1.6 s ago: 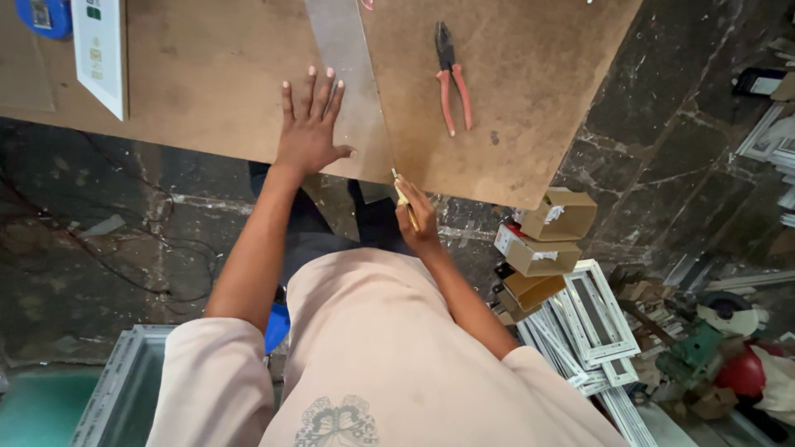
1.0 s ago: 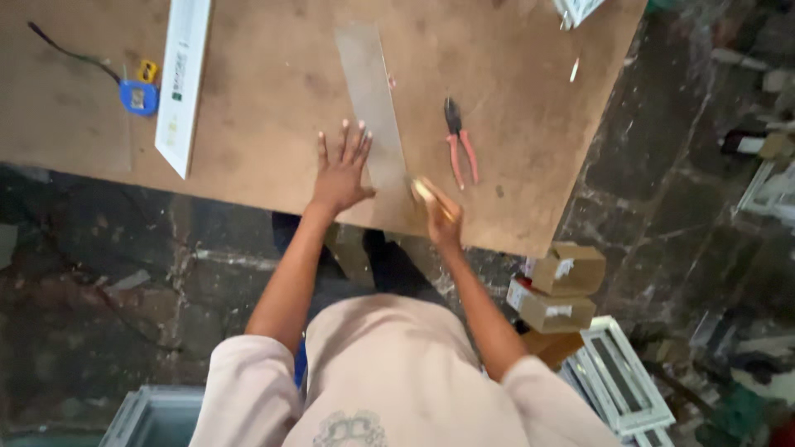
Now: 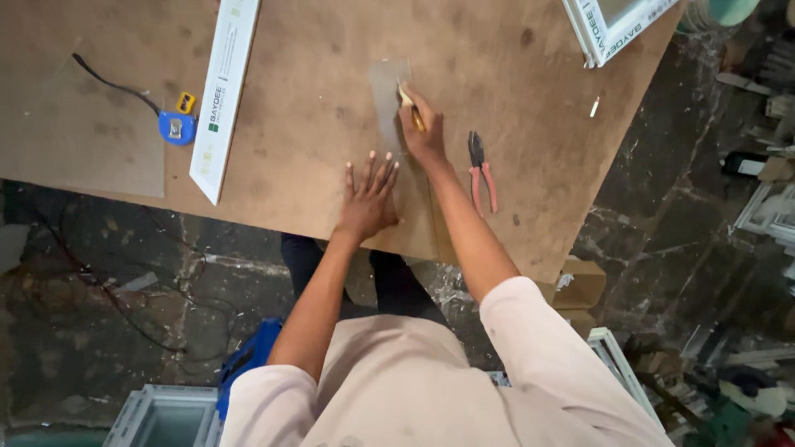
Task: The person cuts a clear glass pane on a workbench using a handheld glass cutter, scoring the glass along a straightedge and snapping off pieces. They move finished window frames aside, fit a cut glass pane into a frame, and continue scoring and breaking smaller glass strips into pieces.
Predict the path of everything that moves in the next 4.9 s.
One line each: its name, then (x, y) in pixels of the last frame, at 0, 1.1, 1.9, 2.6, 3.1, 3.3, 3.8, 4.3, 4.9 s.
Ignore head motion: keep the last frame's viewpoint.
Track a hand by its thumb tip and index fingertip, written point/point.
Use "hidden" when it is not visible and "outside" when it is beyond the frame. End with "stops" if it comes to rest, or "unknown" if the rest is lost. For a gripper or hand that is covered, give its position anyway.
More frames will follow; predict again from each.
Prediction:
glass cutter with yellow handle: (411, 109) (418, 154) (389, 91) (416, 220) (456, 334) (454, 308) (428, 304) (433, 301) (449, 304)
clear glass strip: (397, 149) (396, 131) (405, 166) (402, 154) (397, 150) (390, 175) (379, 190) (382, 195) (375, 192)
left hand: (399, 225)/(394, 165) (398, 225)/(396, 165) (402, 228)/(398, 168) (405, 224)/(390, 160) (395, 224)/(384, 158) (387, 234)/(372, 176) (387, 280)/(371, 283) (397, 275)/(383, 276) (396, 273)/(381, 277)
right hand: (402, 96)/(401, 75) (408, 140)/(408, 122) (388, 86)/(386, 63) (408, 216)/(409, 197) (447, 322)/(444, 311) (457, 288)/(437, 285) (424, 265)/(406, 266) (435, 262)/(417, 260) (437, 260)/(425, 262)

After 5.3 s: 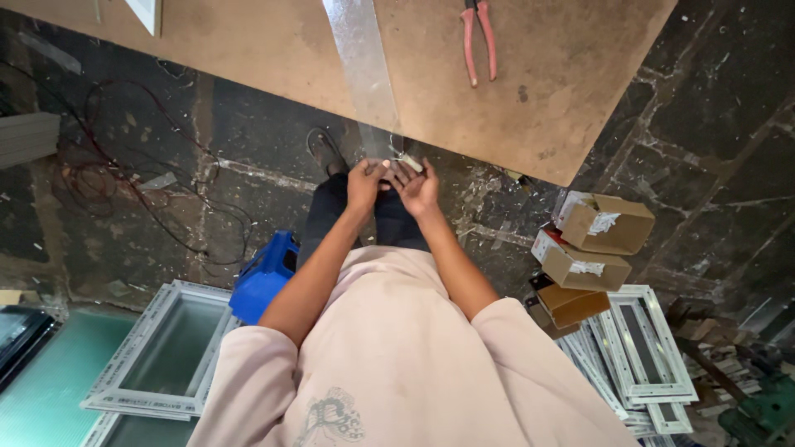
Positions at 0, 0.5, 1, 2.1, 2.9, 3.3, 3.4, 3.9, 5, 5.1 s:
glass cutter with yellow handle: (410, 163) (410, 153) (425, 148) (379, 142) outside stops
clear glass strip: (364, 65) (354, 60) (353, 58) (350, 48) (344, 15) outside outside outside (332, 8) (333, 3)
tapered glass strip: hidden hidden hidden hidden hidden (359, 3) outside outside stops
small pointed glass shard: hidden (398, 126) (424, 75) stops
left hand: (386, 157)/(389, 159) (372, 146)/(376, 163) (363, 141)/(364, 169) (344, 137)/(340, 164) (324, 102)/(326, 121) (299, 86)/(309, 109) (292, 79)/(304, 101) (306, 56)/(317, 79) (329, 139)/(325, 144) (329, 137)/(327, 143)
right hand: (426, 147)/(407, 146) (427, 141)/(409, 135) (450, 137)/(429, 131) (393, 126)/(379, 123) (345, 79)/(345, 93) (331, 72)/(328, 77) (332, 58)/(331, 67) (328, 88)/(332, 107) (322, 127)/(318, 131) (321, 124)/(316, 127)

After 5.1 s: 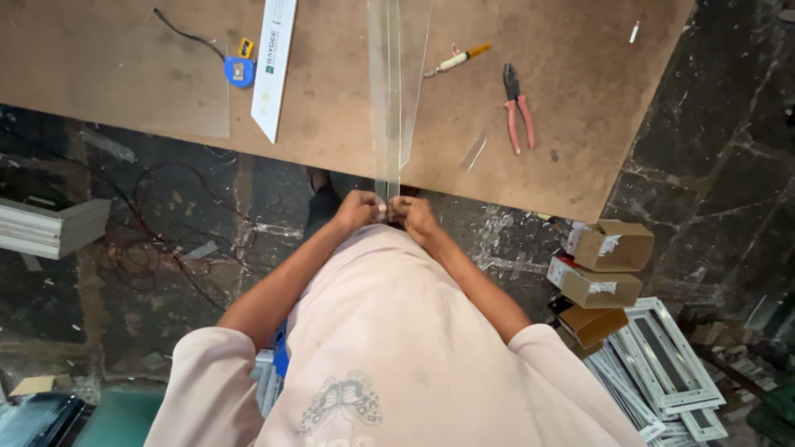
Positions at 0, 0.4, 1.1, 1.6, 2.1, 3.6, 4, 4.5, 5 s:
glass cutter with yellow handle: (457, 58) (457, 58) (454, 58) (430, 121) (383, 156) (379, 176) (373, 179) (406, 144) (400, 154)
clear glass strip: (389, 99) (387, 91) (377, 92) (377, 83) (374, 87) (375, 84) (376, 84) (372, 94) (368, 87)
narrow glass strip: hidden (362, 87) (336, 96) stops
left hand: (392, 203)/(389, 208) (367, 174)/(362, 177) (353, 182)/(355, 182) (362, 165)/(366, 170) (360, 171)/(363, 168) (356, 167)/(357, 163) (353, 168)/(357, 164) (353, 180)/(357, 176) (359, 179)/(363, 175)
right hand: (387, 194)/(382, 197) (374, 172)/(374, 173) (452, 46)/(451, 71) (419, 99)/(415, 106) (381, 162)/(370, 154) (370, 175)/(358, 166) (368, 179)/(352, 171) (400, 140)/(388, 134) (397, 152)/(384, 148)

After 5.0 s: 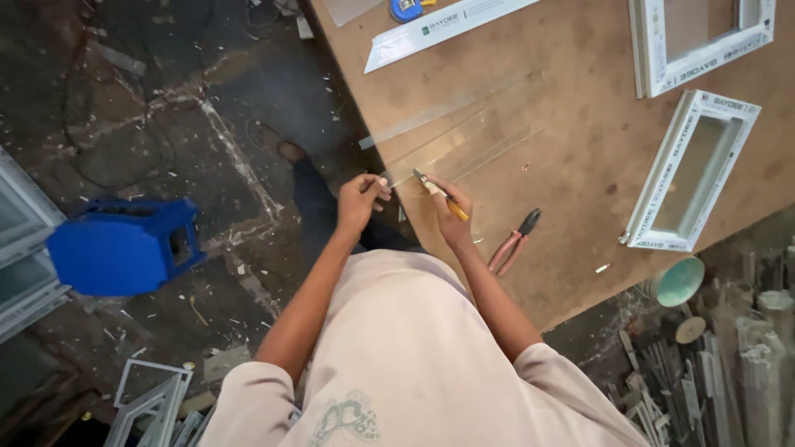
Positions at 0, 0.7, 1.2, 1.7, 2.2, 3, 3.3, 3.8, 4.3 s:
glass cutter with yellow handle: (440, 195) (430, 189) (458, 191) (447, 178) (456, 183) (441, 188) (436, 174) (451, 180) (481, 196)
small glass square: hidden hidden hidden (388, 175) (407, 84) stops
left hand: (381, 176)/(386, 177) (390, 170)/(391, 171) (398, 168)/(384, 169) (391, 169)/(385, 176) (396, 157)/(372, 158) (386, 181)/(383, 188) (395, 168)/(388, 175) (403, 176)/(388, 162) (405, 171)/(392, 151)
right hand: (435, 190)/(429, 178) (420, 181)/(417, 162) (450, 183)/(448, 170) (442, 169)/(444, 153) (453, 173)/(453, 159) (437, 182)/(434, 169) (427, 170)/(428, 152) (441, 172)/(440, 161) (487, 184)/(476, 180)

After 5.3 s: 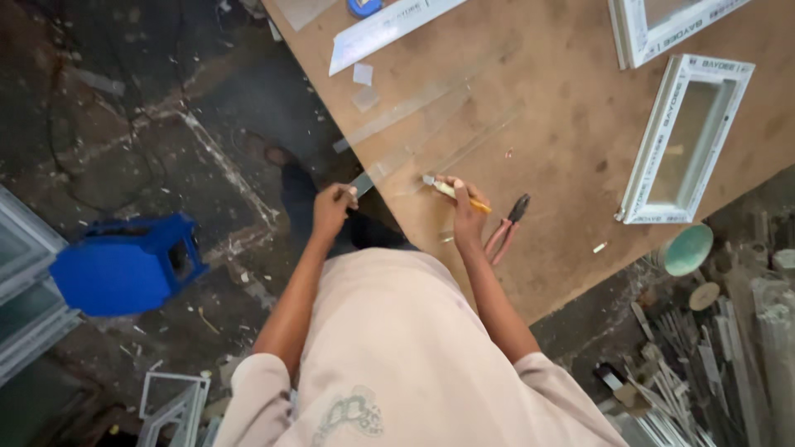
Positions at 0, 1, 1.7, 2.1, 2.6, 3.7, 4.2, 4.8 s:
glass cutter with yellow handle: (453, 192) (445, 174) (444, 202) (456, 204) (450, 190) (430, 173) (419, 181) (462, 156)
clear glass strip: (412, 140) (425, 144) (433, 143) (419, 155) (409, 158) (411, 154) stops
short rectangular glass piece: hidden (362, 185) hidden hidden hidden (378, 167) (379, 169) (386, 172)
left hand: (353, 187)/(358, 187) (355, 181)/(353, 181) (389, 185)/(366, 182) (379, 191)/(377, 197) (372, 189)/(373, 192) (382, 183)/(374, 186) (382, 185)/(372, 189) (391, 189)/(375, 193)
right hand: (459, 182)/(448, 179) (434, 167)/(431, 157) (438, 193)/(434, 187) (450, 196)/(445, 190) (445, 178)/(440, 172) (421, 166)/(418, 157) (412, 178)/(412, 169) (462, 140)/(454, 141)

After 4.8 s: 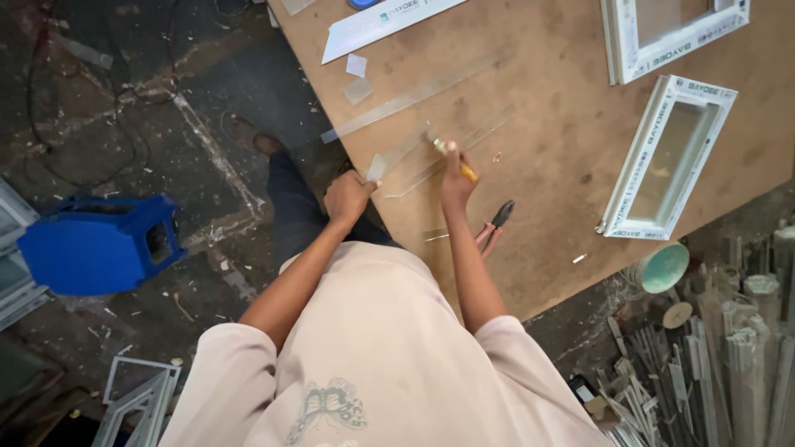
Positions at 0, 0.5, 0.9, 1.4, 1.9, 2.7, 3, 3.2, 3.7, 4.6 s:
glass cutter with yellow handle: (452, 156) (443, 148) (439, 160) (427, 138) (422, 167) (420, 171) (400, 172) (390, 170) (391, 171) (435, 191)
clear glass strip: (402, 149) (392, 154) (385, 160) (371, 123) (391, 52) stops
narrow glass strip: (415, 96) (415, 96) (415, 96) (415, 96) (415, 96) (423, 113) (423, 117) (423, 115) (424, 113) (408, 130)
short rectangular glass piece: (375, 168) (344, 222) (339, 222) (338, 185) (355, 148) (385, 84) stops
left hand: (379, 185)/(363, 187) (367, 177)/(361, 175) (361, 181)/(363, 184) (363, 140)/(363, 146) (391, 63)/(367, 30) (352, 157)/(353, 161) (353, 163)/(352, 168) (355, 161)/(353, 165) (356, 160)/(355, 163) (344, 187)/(347, 189)
right hand: (453, 140)/(445, 141) (441, 133)/(431, 126) (448, 153)/(434, 145) (441, 119)/(413, 117) (439, 151)/(414, 148) (421, 171)/(413, 159) (395, 173)/(390, 160) (386, 174)/(378, 159) (384, 171)/(379, 160) (431, 189)/(427, 182)

